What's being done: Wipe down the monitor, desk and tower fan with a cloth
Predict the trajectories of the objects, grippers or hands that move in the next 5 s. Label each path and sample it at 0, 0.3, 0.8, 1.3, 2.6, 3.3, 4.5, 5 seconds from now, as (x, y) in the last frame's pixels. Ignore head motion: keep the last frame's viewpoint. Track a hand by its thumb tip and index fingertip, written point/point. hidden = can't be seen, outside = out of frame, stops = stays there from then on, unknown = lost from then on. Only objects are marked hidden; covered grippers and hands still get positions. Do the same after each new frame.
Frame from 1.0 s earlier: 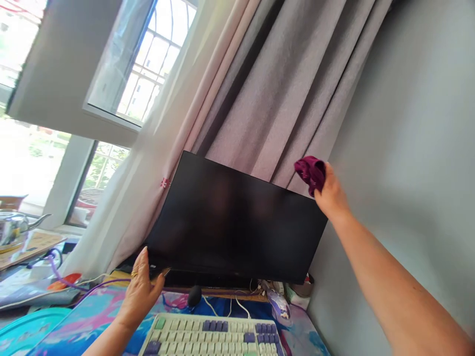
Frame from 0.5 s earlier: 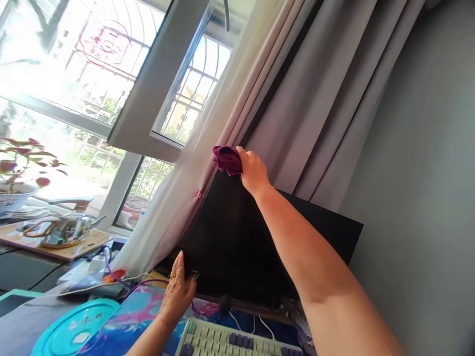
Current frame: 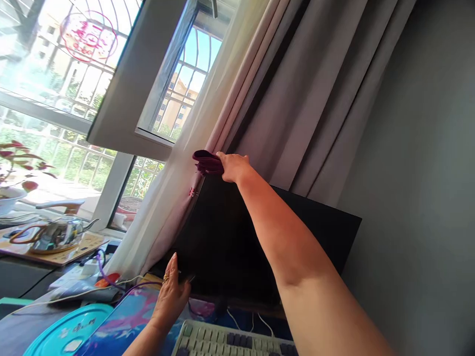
magenta cloth: (208, 163) (235, 170) (309, 195) hidden (229, 173) (339, 209) (267, 275) (158, 274)
left hand: (186, 277)/(175, 254) (188, 275)/(176, 253) (190, 273)/(178, 252) (190, 273)/(177, 252) (187, 276)/(175, 255) (190, 276)/(178, 253) (188, 272)/(182, 255) (178, 276)/(177, 275)
right hand: (228, 174)/(217, 158) (255, 181)/(243, 166) (327, 206)/(313, 190) unknown

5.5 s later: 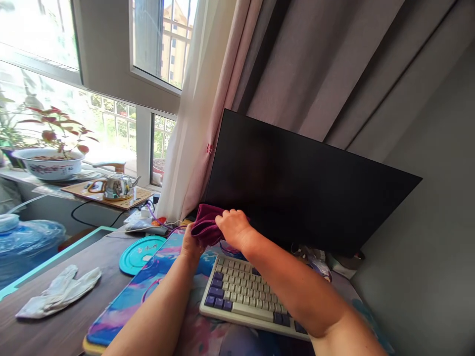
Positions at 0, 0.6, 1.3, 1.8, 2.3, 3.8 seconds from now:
magenta cloth: (208, 224) (252, 232) (299, 245) (342, 258) hidden (290, 240)
left hand: (199, 219)/(205, 219) (196, 214)/(206, 216) (197, 214)/(206, 216) (198, 215)/(206, 216) (196, 215)/(206, 217) (184, 218)/(206, 216)
right hand: (223, 225)/(221, 225) (266, 233)/(261, 231) (318, 252)/(304, 241) (365, 267)/(349, 250) unknown

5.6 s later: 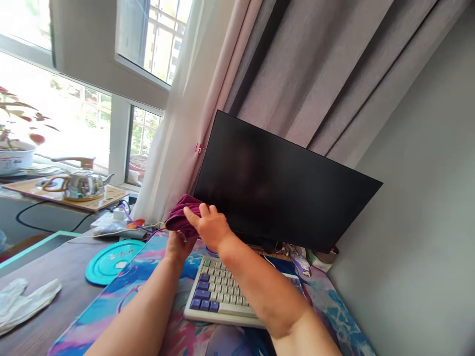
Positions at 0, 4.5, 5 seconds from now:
magenta cloth: (184, 216) hidden (166, 245)

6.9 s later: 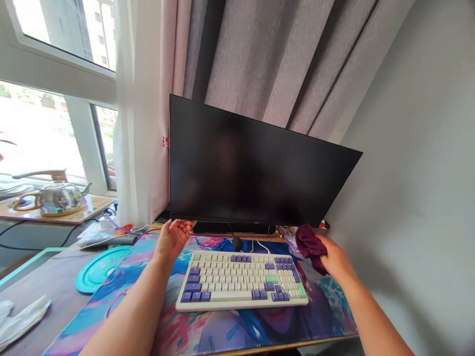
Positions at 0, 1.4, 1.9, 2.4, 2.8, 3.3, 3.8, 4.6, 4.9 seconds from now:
magenta cloth: (311, 246) (260, 234) (241, 235) (211, 239) (206, 231) (203, 238) (201, 233) (201, 230) (201, 228)
black foam-tipped microphone: (237, 243) (237, 243) (237, 243) (229, 245) (200, 245) (190, 247) (194, 243) stops
left hand: (174, 217)/(184, 221) (198, 236)/(199, 223) (195, 236)/(196, 222) (194, 226)/(199, 224) (193, 223)/(200, 227) (189, 222)/(198, 225) stops
right hand: (326, 253)/(312, 235) (267, 238)/(263, 228) (254, 243)/(239, 224) (225, 243)/(213, 226) (212, 243)/(201, 227) (212, 250)/(197, 239) (210, 240)/(200, 233) unknown

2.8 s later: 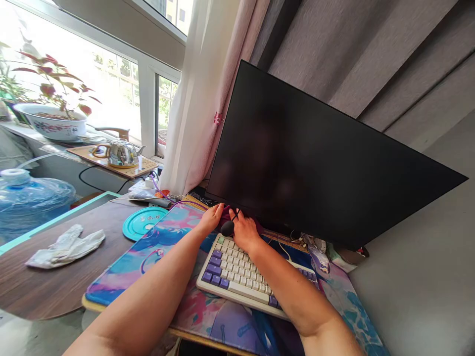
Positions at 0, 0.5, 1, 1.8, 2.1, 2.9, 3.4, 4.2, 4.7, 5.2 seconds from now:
magenta cloth: (233, 215) (230, 221) (229, 216) (229, 212) (229, 211) (285, 239) (304, 249) (348, 314) (351, 314) (352, 316)
black foam-tipped microphone: (228, 228) (219, 227) (225, 226) (225, 226) (225, 226) (225, 226) (225, 226) (225, 226) (243, 223) hidden
right hand: (237, 228)/(229, 210) (236, 236)/(224, 221) (236, 226)/(227, 216) unknown

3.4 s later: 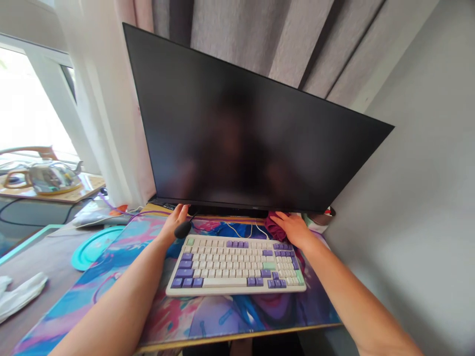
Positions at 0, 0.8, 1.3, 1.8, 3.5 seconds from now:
magenta cloth: (276, 227) (321, 271) (322, 271) (324, 272) (328, 272)
black foam-tipped microphone: (183, 229) (183, 229) (203, 222) hidden (208, 216)
left hand: (187, 205)/(191, 207) (199, 207)/(196, 212) (210, 204)/(211, 219) unknown
right hand: (285, 225)/(271, 217) (329, 287)/(317, 261) (331, 290)/(321, 262) (329, 288)/(321, 262) (322, 284)/(306, 272)

